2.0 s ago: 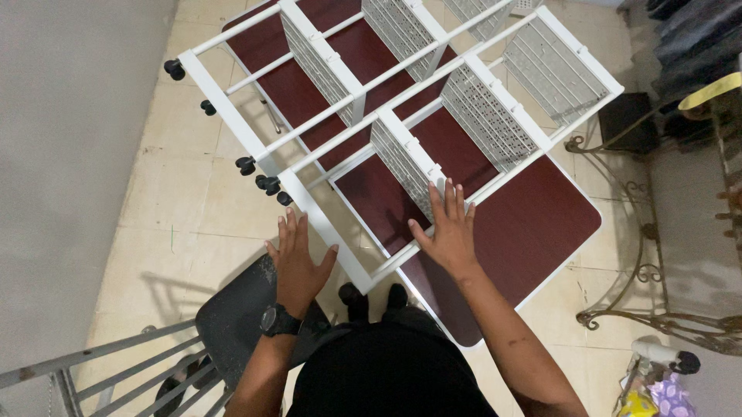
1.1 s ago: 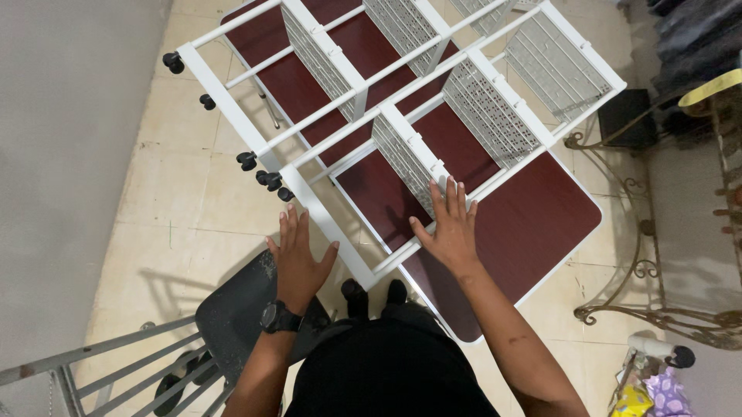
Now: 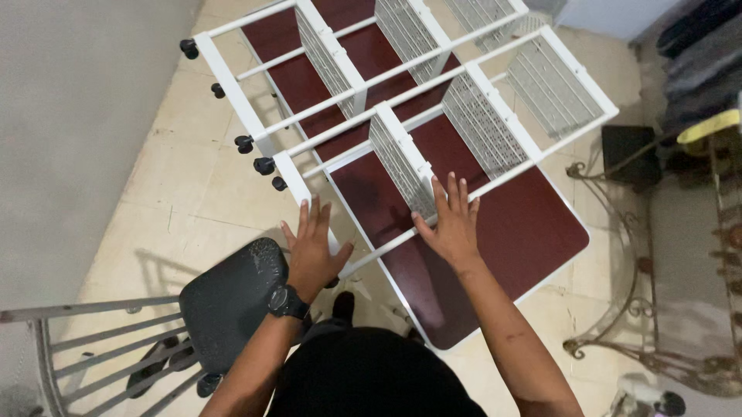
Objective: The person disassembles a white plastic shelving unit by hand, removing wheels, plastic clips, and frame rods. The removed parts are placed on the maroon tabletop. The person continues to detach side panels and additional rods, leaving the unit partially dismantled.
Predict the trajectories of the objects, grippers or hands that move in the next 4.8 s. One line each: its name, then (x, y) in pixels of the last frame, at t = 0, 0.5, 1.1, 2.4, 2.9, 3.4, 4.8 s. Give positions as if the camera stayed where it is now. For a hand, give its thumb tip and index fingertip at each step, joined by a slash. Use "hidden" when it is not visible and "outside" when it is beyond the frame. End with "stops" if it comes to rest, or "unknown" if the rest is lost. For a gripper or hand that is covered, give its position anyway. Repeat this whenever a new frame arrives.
white plastic shelving unit: (441, 145) (441, 145) (452, 133) (466, 143) (469, 145) (470, 157) (470, 157)
left hand: (351, 245)/(327, 206) (416, 220)/(394, 195) (405, 208)/(394, 207) (435, 234)/(423, 232) (439, 236)/(427, 235) (442, 202)/(426, 200) (442, 198)/(428, 207)
right hand: (415, 217)/(436, 179) (437, 204)/(441, 172) (438, 193)/(441, 176) (466, 213)/(471, 202) (469, 216)/(473, 206) (433, 180)/(431, 168) (425, 173)/(423, 183)

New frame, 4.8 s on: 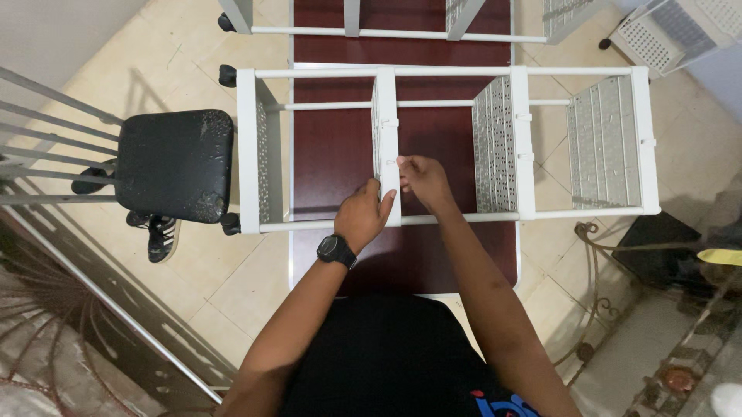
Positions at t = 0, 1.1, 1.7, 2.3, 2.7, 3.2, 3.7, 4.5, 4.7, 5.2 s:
small white plastic clip: (399, 161) (395, 293) (334, 295) (321, 280) (324, 276) (313, 285) (303, 280) stops
small white plastic clip: (392, 122) (392, 122) (392, 122) (392, 122) (392, 122) (392, 122) (392, 122) (388, 152) (391, 152) (387, 236)
left hand: (392, 192)/(377, 194) (384, 292)/(384, 284) (334, 295)/(331, 292) (320, 286)/(318, 281) (323, 285)/(319, 277) (313, 295)/(309, 284) (379, 176)/(365, 155) (386, 169)/(375, 141) (385, 169)/(378, 143) (389, 204)/(389, 192)
right hand: (399, 158)/(394, 166) (397, 282)/(394, 271) (340, 297)/(338, 281) (337, 294)/(331, 267) (339, 299)/(339, 268) (351, 301)/(347, 284) (397, 148)/(398, 141) (390, 136)/(384, 138) (396, 137)/(390, 139) (403, 194)/(396, 189)

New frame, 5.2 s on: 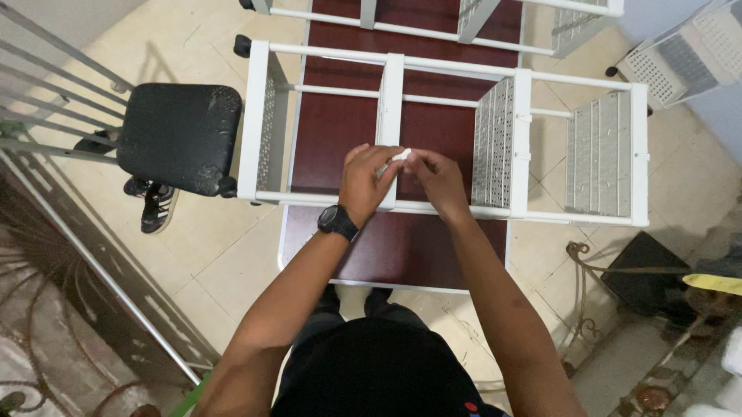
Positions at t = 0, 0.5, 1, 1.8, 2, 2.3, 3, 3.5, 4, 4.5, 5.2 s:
small white plastic clip: (402, 155) (341, 241) (320, 246) stops
black caster wheel: (227, 186) (227, 186) (227, 186) (227, 186) (227, 186) (227, 186) (221, 190) (231, 184) (232, 181) (222, 183) (226, 206)
left hand: (399, 161)/(400, 150) (344, 248)/(339, 242) (316, 251)/(314, 246) (315, 250)/(311, 245) (311, 252)/(305, 247) (263, 238)/(265, 236) (251, 169)/(251, 182) (256, 164)/(260, 184) (254, 168)/(259, 180) (240, 170)/(246, 177) (217, 189)/(238, 191)
right hand: (412, 158)/(406, 155) (355, 239)/(354, 232) (337, 250)/(334, 240) (338, 262)/(331, 236) (340, 262)/(333, 238) (321, 257)/(313, 247) (252, 199)/(263, 153) (259, 204)/(257, 160) (261, 202)/(259, 158) (262, 205)/(261, 161) (262, 210)/(260, 188)

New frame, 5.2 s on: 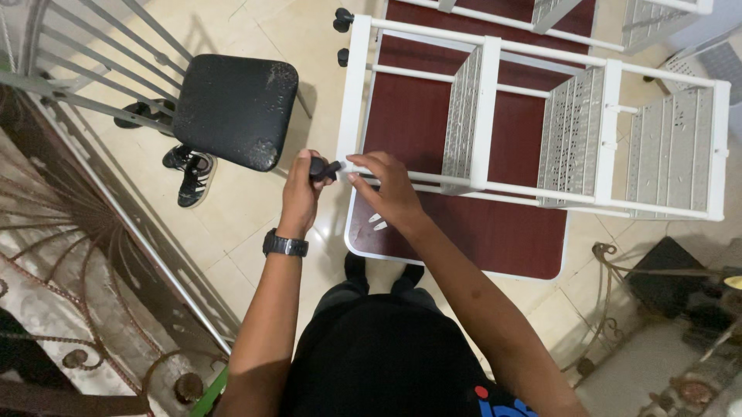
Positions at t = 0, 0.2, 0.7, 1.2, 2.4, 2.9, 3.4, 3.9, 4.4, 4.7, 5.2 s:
black caster wheel: (320, 169) (350, 187) (391, 229) (386, 233) (380, 226) stops
left hand: (302, 155)/(319, 159) (337, 175)/(348, 182) (391, 239)/(387, 220) (383, 239)/(384, 225) (328, 152)/(331, 171) (336, 163)/(332, 166) (335, 177)/(336, 165) (334, 176)/(338, 159) (299, 139)/(300, 138) (306, 161)/(306, 156) (296, 207)/(308, 210)
right hand: (351, 177)/(350, 155) (367, 192)/(365, 180) (406, 224)/(404, 221) (397, 230)/(397, 227) (339, 172)/(339, 136) (339, 174)/(350, 149) (349, 181)/(356, 153) (335, 189)/(355, 185) (262, 183)/(271, 179) (257, 192)/(266, 184) (231, 211)/(223, 193)

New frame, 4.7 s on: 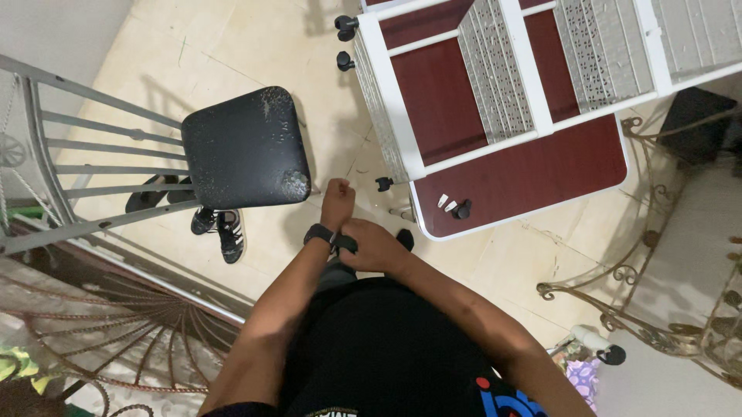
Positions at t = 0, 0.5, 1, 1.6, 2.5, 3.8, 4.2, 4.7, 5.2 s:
black wristwatch: (318, 235) (318, 235) (283, 283) (291, 247) (295, 249) (291, 232) (253, 234) (186, 180) (188, 183)
left hand: (348, 187)/(344, 182) (365, 236)/(374, 233) (358, 263)/(346, 252) (371, 232)/(374, 226) (368, 220)/(374, 215) (319, 210)/(332, 212) (303, 265)/(300, 241) (201, 195)/(199, 194) (236, 201)/(220, 189)
right hand: (342, 250)/(346, 238) (330, 280)/(316, 268) (331, 303)/(324, 295) (317, 252)/(335, 241) (322, 261)/(318, 222) (319, 254)/(321, 242) (307, 224)/(312, 214) (336, 278)/(330, 267) (373, 268)/(365, 259)

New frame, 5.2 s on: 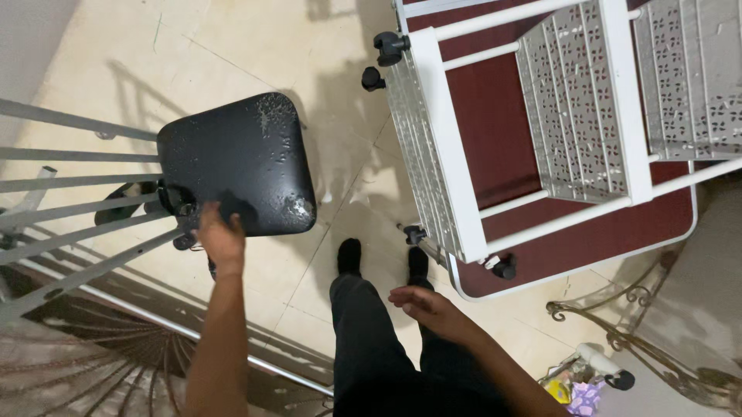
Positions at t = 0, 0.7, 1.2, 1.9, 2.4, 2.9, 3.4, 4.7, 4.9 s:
black caster wheel: (414, 234) (406, 229) (402, 231) (403, 231) (402, 228) (364, 232) (453, 259) (484, 239) (515, 253)
left hand: (235, 216)/(216, 203) (407, 231)/(402, 213) (402, 231)/(400, 221) (403, 232)/(400, 226) (404, 228)/(399, 223) (367, 237)/(359, 224) (463, 268)/(440, 250) (426, 278)/(423, 270) (404, 256)/(400, 249)
right hand: (402, 307)/(392, 294) (430, 252)/(431, 234) (409, 229)/(414, 217) (411, 229)/(413, 216) (410, 231)/(412, 215) (411, 233)/(417, 218) (467, 251)/(459, 244) (500, 230)/(499, 229) (529, 246)/(529, 245)

